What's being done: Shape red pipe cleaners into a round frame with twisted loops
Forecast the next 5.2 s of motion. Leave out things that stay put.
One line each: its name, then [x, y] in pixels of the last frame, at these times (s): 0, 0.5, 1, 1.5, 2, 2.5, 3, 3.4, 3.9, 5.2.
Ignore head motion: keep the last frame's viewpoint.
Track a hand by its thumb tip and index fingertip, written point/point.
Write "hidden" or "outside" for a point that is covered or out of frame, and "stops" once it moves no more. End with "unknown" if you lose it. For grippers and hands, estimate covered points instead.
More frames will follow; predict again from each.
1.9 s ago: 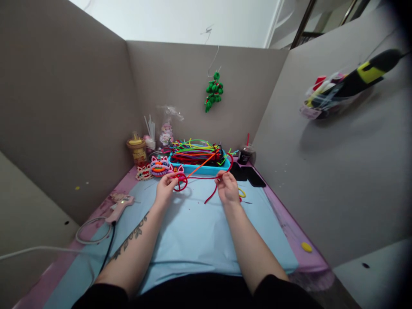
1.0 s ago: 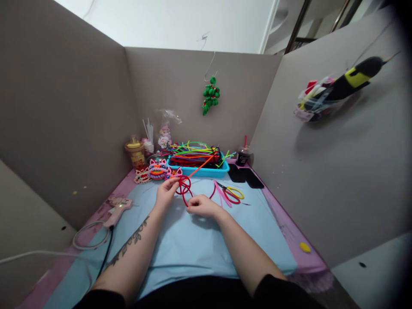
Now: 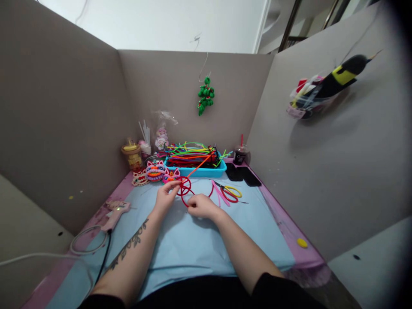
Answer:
red pipe cleaner wheel frame: [184, 186] [179, 188] [182, 194] [185, 192] [186, 187] [190, 190] [189, 189] [179, 183] [183, 186] [183, 187]
left hand: [180, 187]/[180, 183] [177, 184]/[177, 181] [182, 187]/[181, 187] [183, 190]/[181, 187] [182, 191]/[181, 186] [185, 194]/[185, 188] [186, 192]/[184, 187] [175, 183]/[170, 180] [177, 184]/[173, 182] [177, 185]/[172, 184]
right hand: [191, 210]/[194, 213] [199, 187]/[199, 192] [223, 173]/[225, 174] [225, 173]/[224, 171] [200, 192]/[200, 195] [197, 197]/[198, 200] [190, 192]/[196, 190] [201, 183]/[197, 188] [185, 201]/[188, 206] [186, 203]/[183, 201]

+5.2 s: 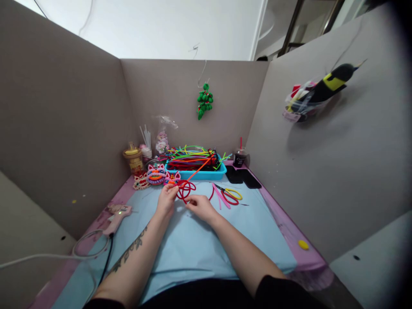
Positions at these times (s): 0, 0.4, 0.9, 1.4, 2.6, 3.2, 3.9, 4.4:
left hand: [178, 188]/[173, 187] [178, 187]/[173, 187] [183, 191]/[178, 189] [185, 192]/[180, 188] [182, 191]/[178, 187] [182, 190]/[176, 188] [187, 194]/[181, 190] [184, 191]/[178, 189]
right hand: [186, 206]/[184, 204] [189, 210]/[189, 212] [196, 197]/[188, 193] [193, 195]/[192, 195] [196, 191]/[195, 191] [193, 195]/[192, 190] [192, 195]/[192, 194] [196, 192]/[193, 188]

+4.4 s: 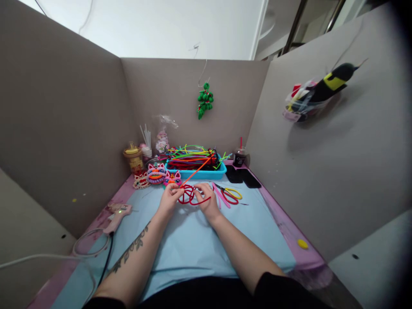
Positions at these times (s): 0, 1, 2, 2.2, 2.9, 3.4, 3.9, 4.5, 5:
left hand: [184, 190]/[178, 188] [176, 187]/[170, 187] [187, 193]/[181, 190] [185, 192]/[180, 189] [185, 191]/[179, 189] [186, 192]/[185, 189] [187, 192]/[185, 189] [188, 194]/[183, 190] [182, 190]/[175, 187]
right hand: [196, 191]/[194, 187] [180, 214]/[179, 216] [192, 195]/[192, 196] [193, 194]/[192, 193] [188, 197]/[189, 196] [191, 195]/[189, 191] [191, 195]/[189, 191] [191, 195]/[188, 194] [190, 196]/[188, 200]

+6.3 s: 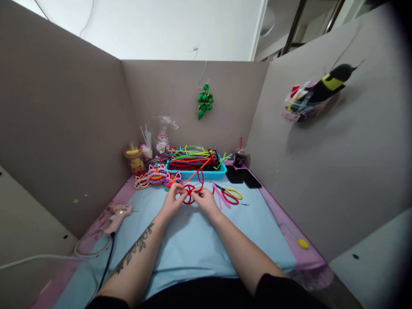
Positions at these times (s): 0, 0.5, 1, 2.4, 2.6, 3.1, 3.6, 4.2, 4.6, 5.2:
right hand: [193, 193]/[191, 194] [191, 194]/[192, 194] [193, 194]/[193, 195] [193, 191]/[195, 191] [193, 191]/[195, 191] [192, 191]/[193, 192] [195, 188]/[198, 195] [203, 186]/[203, 182] [209, 182]/[207, 181] [200, 187]/[197, 189]

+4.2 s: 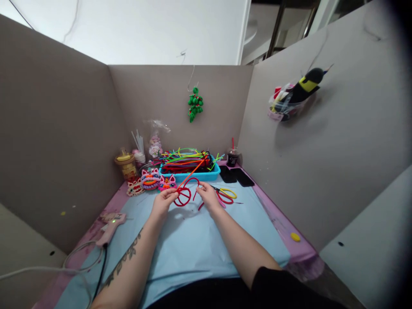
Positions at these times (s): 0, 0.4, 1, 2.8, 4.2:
right hand: [197, 188]/[197, 184] [204, 184]/[202, 183] [195, 190]/[192, 192] [187, 197]/[186, 203] [188, 224]/[186, 225]

